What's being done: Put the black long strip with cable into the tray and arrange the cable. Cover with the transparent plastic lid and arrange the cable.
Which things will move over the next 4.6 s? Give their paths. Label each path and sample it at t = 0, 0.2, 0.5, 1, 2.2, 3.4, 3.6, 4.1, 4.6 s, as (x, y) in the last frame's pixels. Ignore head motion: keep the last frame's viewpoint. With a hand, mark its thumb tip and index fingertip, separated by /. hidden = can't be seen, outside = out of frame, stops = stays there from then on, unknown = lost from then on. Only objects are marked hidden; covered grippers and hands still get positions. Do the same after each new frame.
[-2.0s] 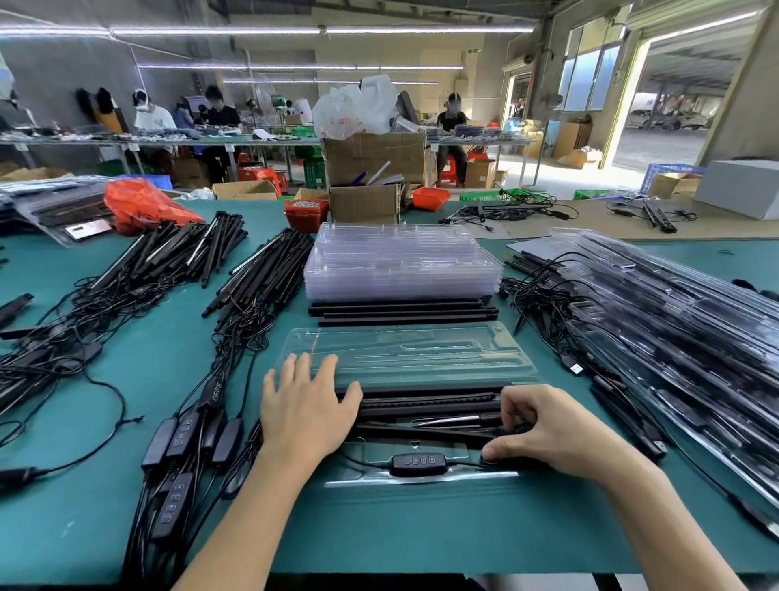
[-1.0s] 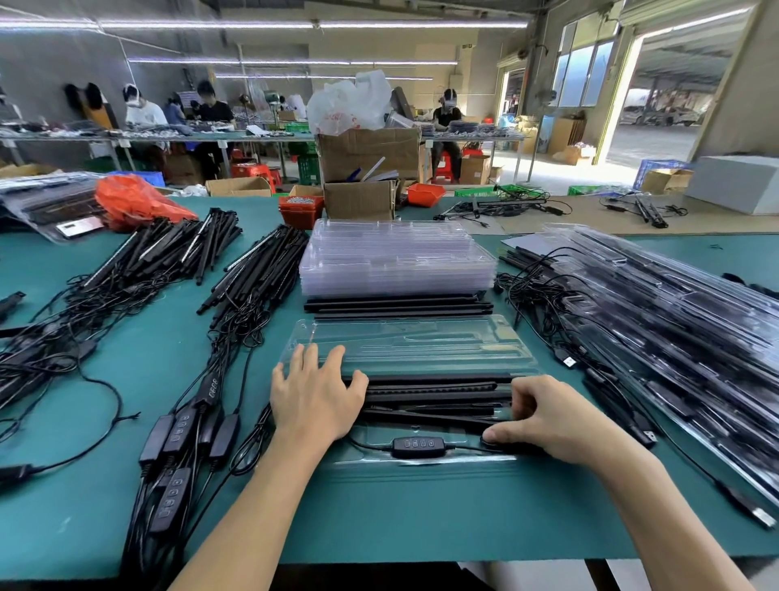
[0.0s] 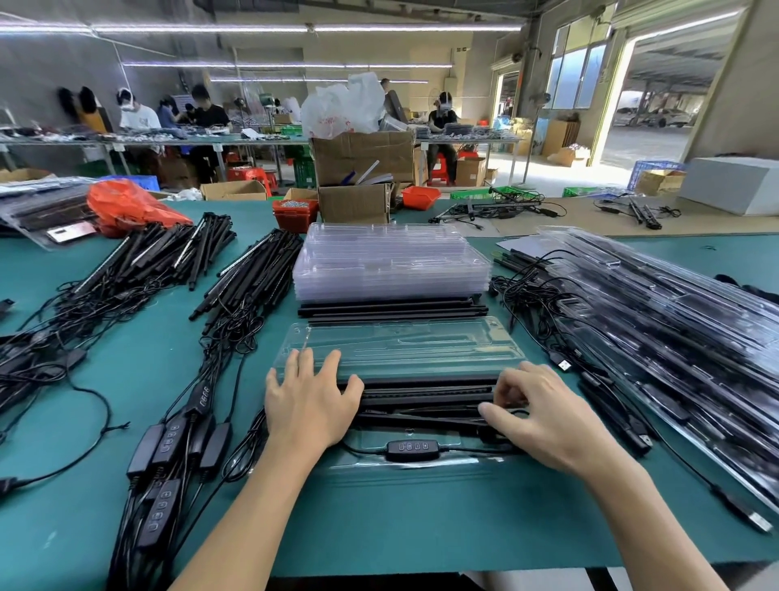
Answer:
clear plastic clamshell tray: (402, 400) (402, 400) (402, 400) (402, 400) (405, 400) (419, 422) (417, 422) (417, 411) (407, 414)
black light strips with cable and controller: (416, 411) (412, 409) (396, 409) (391, 406) (399, 409) (410, 418) (411, 419) (412, 411) (411, 412)
left hand: (351, 372)/(334, 345) (352, 365)/(333, 344) (298, 416)/(280, 401) (203, 383)/(275, 406) (287, 350)/(264, 350) (317, 400)/(320, 394) (348, 398)/(315, 379) (348, 411)/(316, 360) (378, 406)/(338, 361)
right hand: (478, 403)/(501, 409) (444, 404)/(455, 390) (442, 408)/(453, 401) (512, 405)/(486, 382) (484, 446)/(509, 437) (492, 446)/(509, 423) (490, 440)/(507, 422) (580, 389)/(563, 407) (537, 405)/(551, 428)

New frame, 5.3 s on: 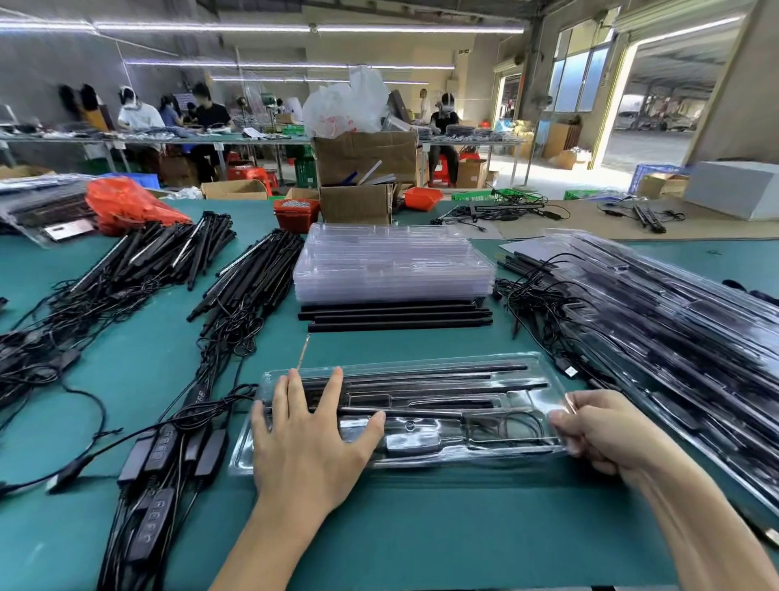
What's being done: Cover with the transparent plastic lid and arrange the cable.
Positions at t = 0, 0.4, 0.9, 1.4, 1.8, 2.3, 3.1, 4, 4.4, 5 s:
left hand: (377, 411)/(334, 358) (373, 413)/(345, 402) (376, 423)/(354, 397) (407, 413)/(360, 396) (394, 413)/(368, 426) (396, 412)/(369, 422) (400, 408)/(374, 411) (413, 410)/(384, 377) (444, 425)/(382, 368) (426, 419)/(391, 366)
right hand: (552, 422)/(554, 428) (526, 411)/(540, 401) (515, 461)/(522, 428) (535, 467)/(547, 440) (541, 457)/(547, 432) (532, 453)/(529, 428) (539, 435)/(528, 420) (519, 453)/(545, 439) (527, 442)/(538, 428) (501, 421)/(535, 416)

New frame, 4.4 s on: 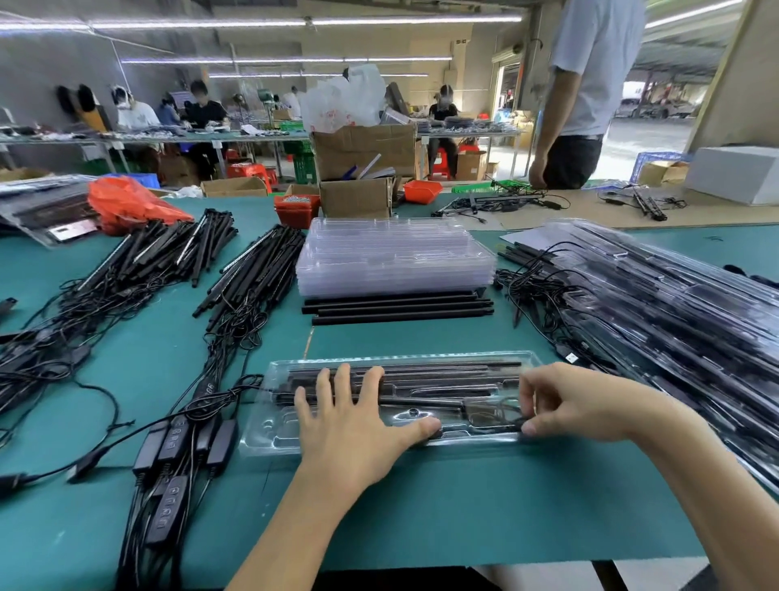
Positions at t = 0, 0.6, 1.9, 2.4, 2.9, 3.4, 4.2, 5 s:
clear plastic clamshell tray: (403, 402) (403, 401) (411, 402) (409, 400) (407, 400) (394, 382) (460, 306) (659, 184)
black light strips with cable and controller: (408, 400) (406, 399) (410, 397) (406, 396) (404, 396) (394, 381) (449, 304) (657, 182)
left hand: (436, 417)/(376, 362) (418, 411)/(385, 360) (406, 405)/(383, 378) (408, 408)/(382, 382) (434, 433)/(400, 392) (396, 429)/(406, 421) (376, 402)/(364, 366) (384, 400)/(367, 374)
right hand: (517, 432)/(528, 418) (492, 412)/(526, 407) (413, 418)/(440, 380) (413, 419)/(439, 379) (410, 418)/(446, 389) (415, 352)/(446, 382) (471, 334)/(450, 344) (641, 189)/(629, 194)

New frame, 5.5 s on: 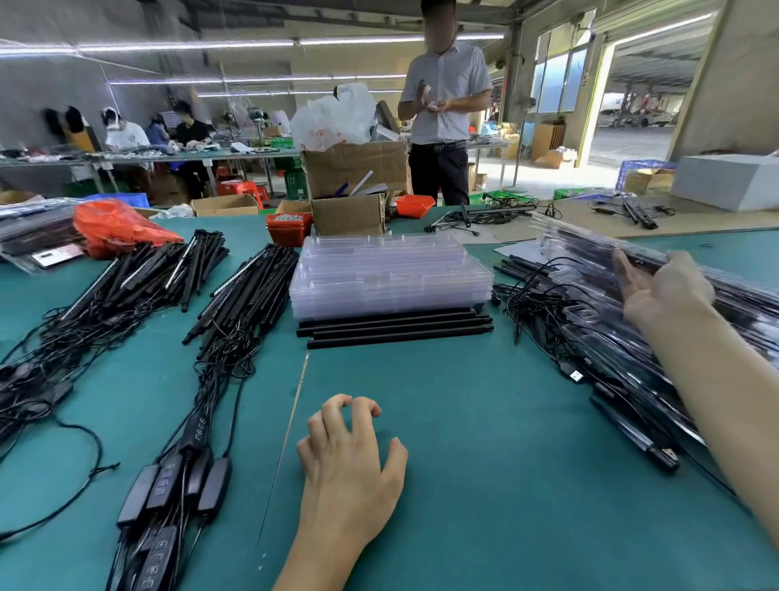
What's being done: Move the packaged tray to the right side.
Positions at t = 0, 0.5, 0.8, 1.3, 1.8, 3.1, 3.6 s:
left hand: (394, 432)/(380, 412) (395, 432)/(381, 418) (394, 432)/(381, 422) (395, 431)/(383, 421) (401, 437)/(382, 413) (314, 305)/(313, 287) (304, 271)/(308, 274)
right hand: (661, 253)/(663, 269) (641, 256)/(629, 262) (630, 270)/(613, 271) (523, 309)/(517, 316) (444, 372)/(450, 394) (441, 361)/(440, 394) (441, 359)/(444, 392)

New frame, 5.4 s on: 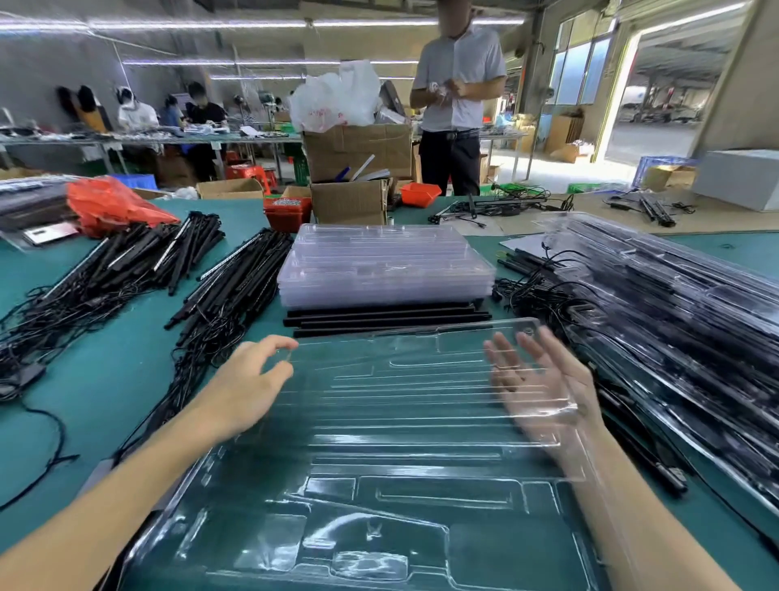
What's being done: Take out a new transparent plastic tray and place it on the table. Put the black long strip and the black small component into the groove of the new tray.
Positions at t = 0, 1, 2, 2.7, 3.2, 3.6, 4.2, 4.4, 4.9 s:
clear plastic clamshell tray: (377, 457) (399, 465) (399, 465) (394, 442) (392, 433) (387, 431) (380, 428) stops
long black rod: (392, 329) (400, 337) (382, 455) (398, 434) (395, 427) (387, 423) (372, 419) stops
short black pointed stake: (648, 457) (618, 447) (570, 386) (532, 431) (498, 471) (455, 452) (454, 445) (453, 444) (459, 434)
left hand: (287, 363)/(304, 341) (333, 338)/(328, 330) (289, 473)/(309, 441) (313, 425)/(328, 395) (339, 420)/(332, 375) (338, 393)/(323, 362) (238, 352)/(197, 346) (225, 338)/(188, 350) (239, 313)/(215, 310)
right hand: (538, 323)/(515, 335) (577, 393)/(567, 390) (574, 332)/(559, 300) (483, 378)/(445, 386) (457, 449)/(445, 426) (432, 434)/(410, 435) (435, 428)/(421, 433) (423, 425)/(418, 428) (473, 388)/(473, 390)

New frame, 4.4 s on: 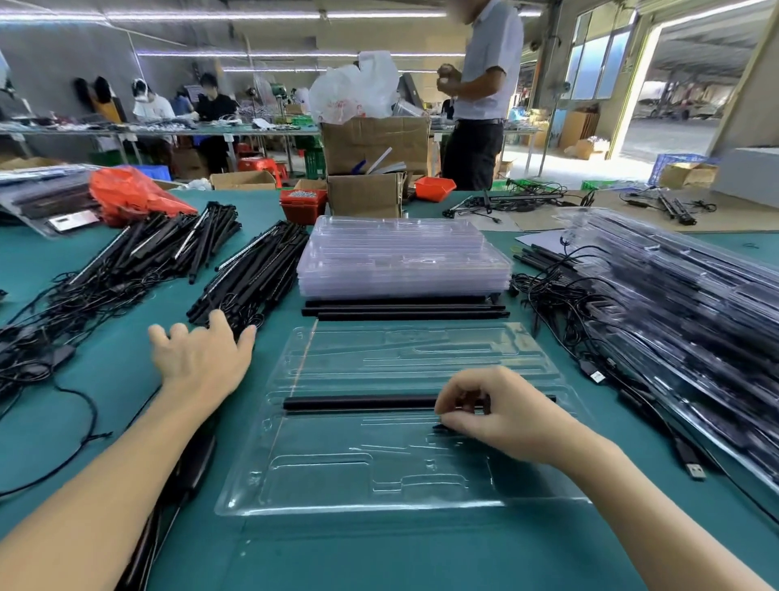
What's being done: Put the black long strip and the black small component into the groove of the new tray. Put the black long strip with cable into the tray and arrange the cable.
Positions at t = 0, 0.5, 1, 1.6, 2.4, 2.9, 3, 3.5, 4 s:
black light strips with cable and controller: hidden (264, 273) (265, 274) (371, 119) (664, 211) (594, 203) (520, 248) (408, 354) (406, 365)
left hand: (247, 325)/(211, 336) (259, 301)/(236, 298) (263, 287)/(252, 298) (350, 215)/(358, 194) (323, 417)/(314, 424) (326, 284)/(347, 276) (337, 287)/(353, 274) (369, 339)/(367, 332) (355, 340)/(362, 333)
right hand: (443, 415)/(439, 417) (492, 380)/(493, 382) (493, 381)/(495, 386) (492, 377)/(495, 384) (674, 152)/(628, 194) (533, 220)/(500, 254) (478, 251)/(447, 272) (359, 355)/(373, 336) (371, 332)/(380, 339)

